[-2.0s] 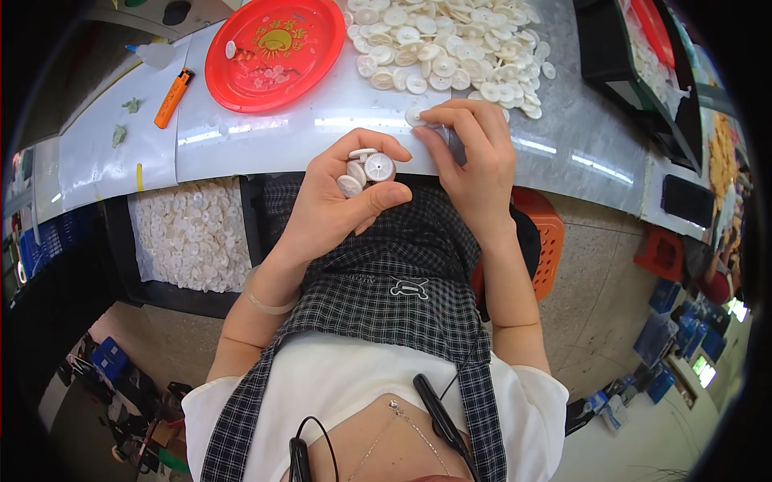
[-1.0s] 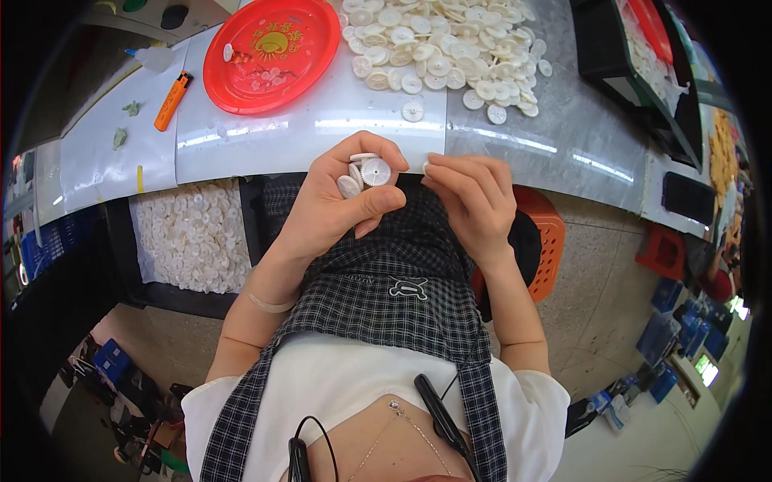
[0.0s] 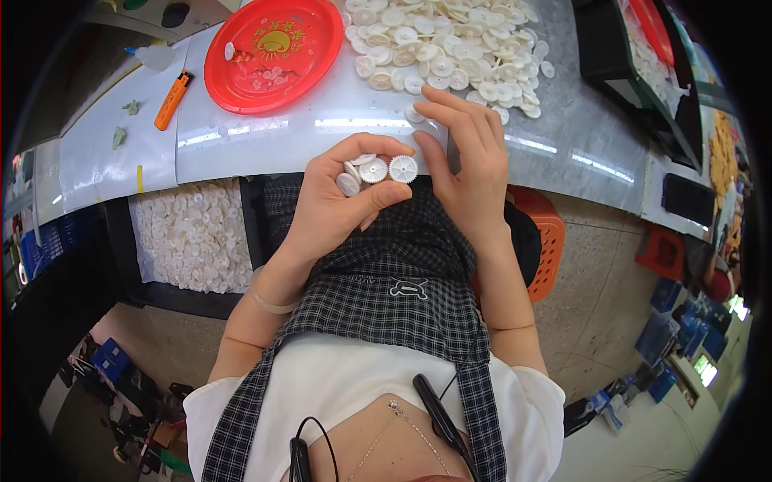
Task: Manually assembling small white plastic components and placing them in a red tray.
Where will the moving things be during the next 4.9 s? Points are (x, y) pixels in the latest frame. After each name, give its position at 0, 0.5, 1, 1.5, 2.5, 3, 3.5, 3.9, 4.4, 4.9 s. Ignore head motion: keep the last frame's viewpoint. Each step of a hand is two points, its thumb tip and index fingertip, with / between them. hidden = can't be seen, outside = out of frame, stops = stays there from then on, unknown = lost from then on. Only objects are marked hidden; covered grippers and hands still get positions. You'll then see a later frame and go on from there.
handful of white plastic gears: (361, 174) (190, 236) hidden hidden hidden hidden hidden hidden hidden hidden
white plastic gear: (403, 169) (203, 219) hidden hidden hidden hidden hidden hidden hidden hidden
white plastic gear: (414, 113) (415, 113) (380, 183) (343, 168) (387, 172) (371, 169) (358, 163) hidden hidden hidden
white plastic gear: hidden hidden hidden hidden hidden (411, 134) (410, 151) (387, 171) (373, 161) hidden
white plastic gear: hidden hidden hidden hidden hidden hidden (426, 104) (426, 104) (418, 119) (390, 170)
left hand: (403, 191)/(403, 155) (212, 231)/(203, 209) (342, 225)/(341, 174) (363, 193)/(351, 148) (364, 166)/(405, 167) (350, 164)/(399, 171) (372, 171)/(391, 145) (361, 163)/(387, 150) (346, 152)/(384, 138) (364, 163)/(396, 160)
right hand: (427, 135)/(427, 109) (412, 138)/(422, 107) (387, 190)/(395, 159) (370, 101)/(365, 67) (385, 191)/(414, 129) (421, 147)/(427, 128) (417, 162)/(423, 147) (411, 173)/(422, 160) (429, 132)/(433, 117) (390, 187)/(399, 176)

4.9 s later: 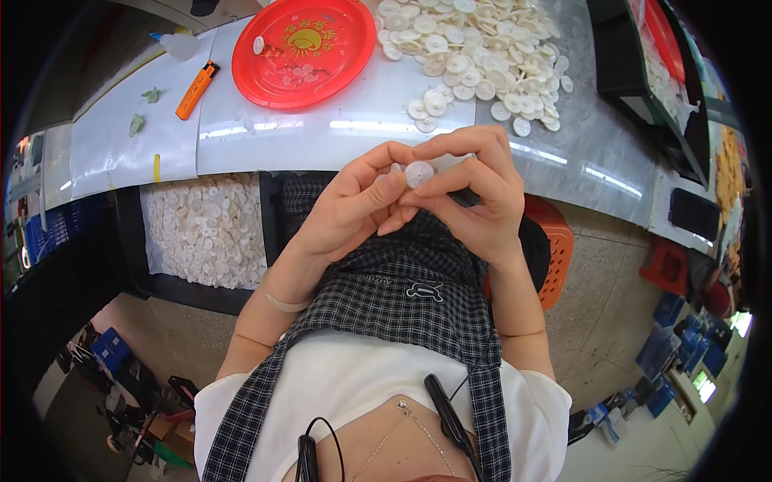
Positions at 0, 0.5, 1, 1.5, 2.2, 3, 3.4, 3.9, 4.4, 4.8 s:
white plastic gear: (420, 175) (399, 162) hidden hidden hidden hidden hidden hidden hidden hidden
white plastic gear: (426, 123) (428, 150) (429, 174) (415, 188) (408, 176) (290, 67) stops
white plastic gear: hidden hidden hidden hidden (450, 117) (409, 155) (391, 157) (392, 153) hidden hidden
white plastic gear: hidden hidden hidden hidden hidden hidden (418, 118) (430, 133) (444, 132) (415, 165)
handful of white plastic gears: hidden (383, 182) (368, 179) (403, 202) (393, 192) (355, 161) (352, 167) (354, 166) (377, 187) (386, 201)
left hand: (394, 166)/(423, 165) (370, 153)/(408, 158) (363, 144)/(383, 163) (398, 164)/(416, 177) (383, 154)/(429, 146) (405, 172)/(401, 126) (405, 178)/(402, 137) (401, 176)/(402, 135) (381, 140)/(403, 155) (391, 155)/(436, 168)
right hand: (417, 191)/(428, 181) (436, 155)/(434, 140) (439, 186)/(441, 174) (423, 170)/(436, 148) (450, 127)/(455, 113) (427, 144)/(441, 116) (424, 131)/(425, 111) (437, 146)/(440, 128) (443, 146)/(469, 111) (430, 172)/(460, 123)

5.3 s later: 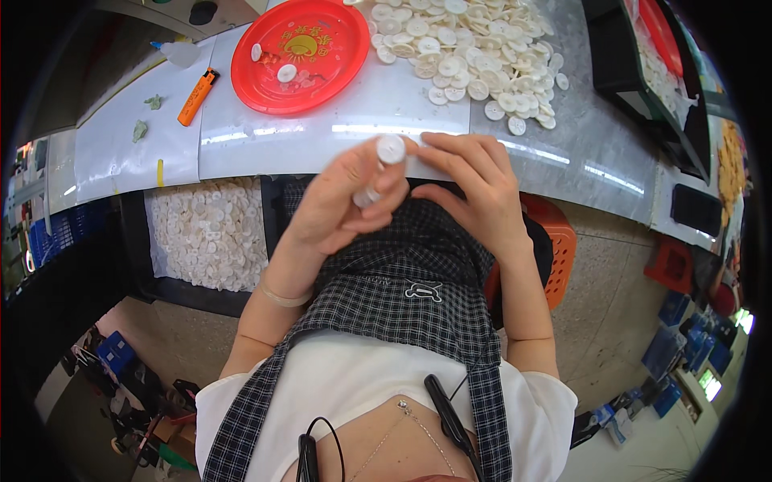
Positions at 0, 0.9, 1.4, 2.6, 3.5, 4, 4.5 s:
white plastic gear: (391, 149) (281, 25) stops
white plastic gear: hidden (402, 153) (390, 139) (257, 73) stops
white plastic gear: hidden hidden hidden (440, 120) (427, 179) (416, 167) hidden
white plastic gear: hidden hidden hidden hidden (520, 126) (517, 125) (459, 132)
handful of white plastic gears: (367, 195) (384, 192) (371, 178) (392, 205) (396, 208) (387, 204) (382, 190)
left hand: (358, 136)/(410, 143) (378, 133)/(429, 168) (360, 120)/(411, 138) (382, 140)/(425, 191) (401, 151)/(442, 174) (395, 157)/(428, 175) (372, 132)/(398, 164)
right hand: (434, 181)/(430, 153) (443, 137)/(437, 117) (434, 148)/(432, 123) (447, 135)/(446, 124) (428, 189)/(517, 127) (500, 136)/(520, 117) (452, 147)/(478, 111)

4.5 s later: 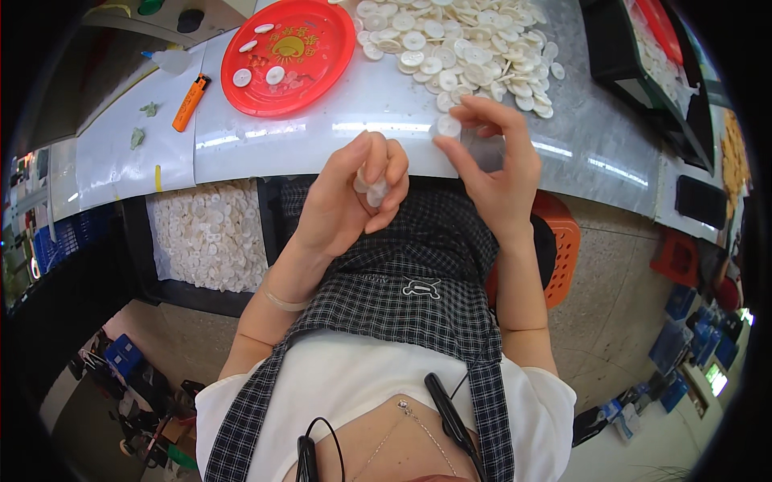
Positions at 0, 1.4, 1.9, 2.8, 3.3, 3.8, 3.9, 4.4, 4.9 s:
white plastic gear: hidden (420, 157) (394, 155) hidden hidden hidden hidden hidden hidden
white plastic gear: hidden (418, 113) (418, 113) (395, 149) (396, 155) (337, 99) (350, 111) hidden hidden
white plastic gear: hidden hidden hidden (440, 91) (424, 118) (427, 113) (424, 122) (401, 156) (406, 167)
handful of white plastic gears: (370, 188) (393, 197) (382, 187) (370, 183) (366, 181) (326, 149) (336, 152) (385, 191) (378, 200)
left hand: (358, 129)/(386, 161) (383, 141)/(431, 174) (369, 137)/(416, 150) (376, 151)/(410, 136) (373, 160)/(409, 136) (321, 108)/(350, 87) (328, 109)/(359, 92) (373, 129)/(414, 178) (384, 142)/(421, 182)
right hand: (444, 141)/(468, 103) (424, 176)/(460, 104) (437, 121)/(444, 98) (434, 150)/(426, 138) (439, 136)/(436, 119) (440, 133)/(440, 120) (436, 139)/(439, 122) (424, 152)/(419, 138) (439, 136)/(426, 122)

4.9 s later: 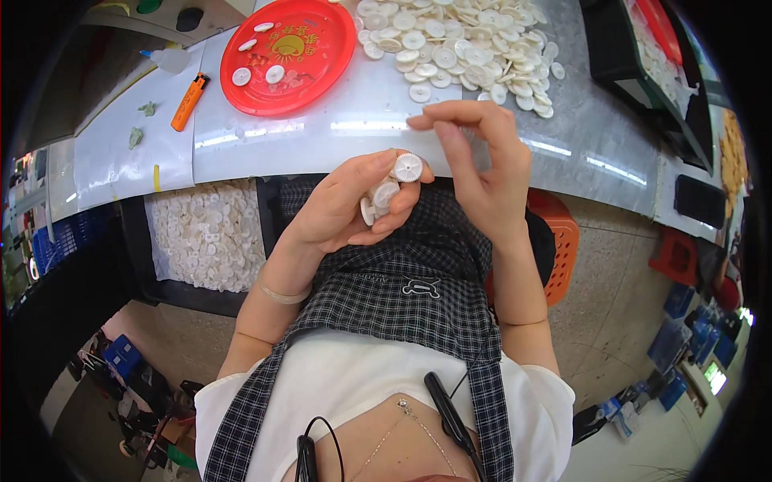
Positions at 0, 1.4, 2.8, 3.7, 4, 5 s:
white plastic gear: hidden (422, 172) (277, 51) stops
white plastic gear: hidden hidden (426, 155) (263, 225) hidden hidden
white plastic gear: hidden hidden (433, 112) (433, 112) (417, 117) (340, 122)
handful of white plastic gears: (379, 200) (386, 197) (378, 175) (234, 236) hidden hidden
left hand: (385, 143)/(422, 183) (411, 174)/(436, 173) (419, 175)/(423, 129) (271, 237)/(274, 207) (229, 248)/(222, 218) (322, 122)/(352, 96)
right hand: (440, 136)/(427, 123) (416, 182)/(441, 138) (421, 172)/(441, 109) (466, 119)/(467, 104) (427, 129)/(425, 114) (356, 18)/(358, 6)

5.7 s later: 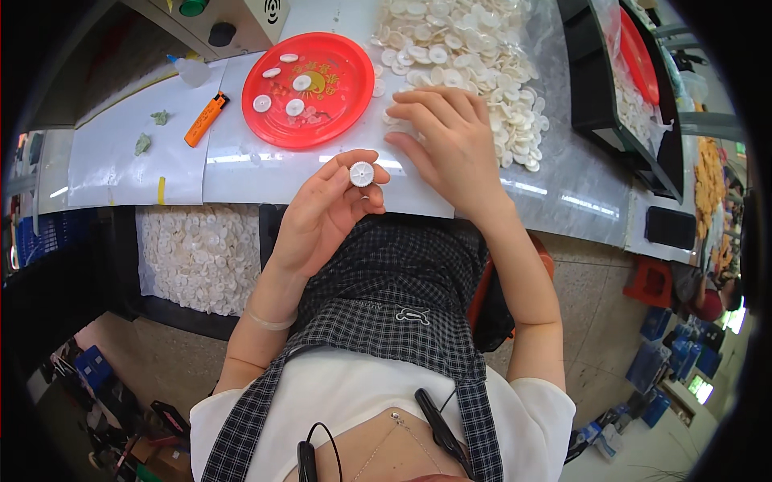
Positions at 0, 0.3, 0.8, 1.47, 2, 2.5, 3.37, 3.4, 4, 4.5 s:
white plastic gear: (361, 174) (352, 169) (353, 173) (318, 143) (291, 121) stops
white plastic gear: hidden hidden hidden (403, 169) (392, 201) (314, 121) (285, 94) stops
white plastic gear: hidden hidden hidden (398, 158) (398, 158) (398, 158) (399, 192) (399, 194) (375, 185) (380, 192)
white plastic gear: hidden hidden hidden hidden (418, 172) (414, 170) (426, 179) (426, 179) (427, 200) (404, 199)
left hand: (340, 169)/(374, 154) (328, 167)/(363, 151) (323, 167)/(362, 154) (381, 188)/(381, 164) (397, 221)/(394, 184) (339, 145)/(323, 106) (400, 206)/(405, 175) (402, 210)/(406, 177) (399, 196)/(401, 176) (405, 214)/(408, 187)
right hand: (401, 133)/(402, 107) (373, 106)/(370, 64) (404, 150)/(407, 147) (418, 177)/(426, 175) (428, 184)/(435, 173) (421, 186)/(428, 169) (425, 189)/(437, 178) (425, 189)/(437, 179) (418, 210)/(441, 190) (439, 202)/(452, 186)

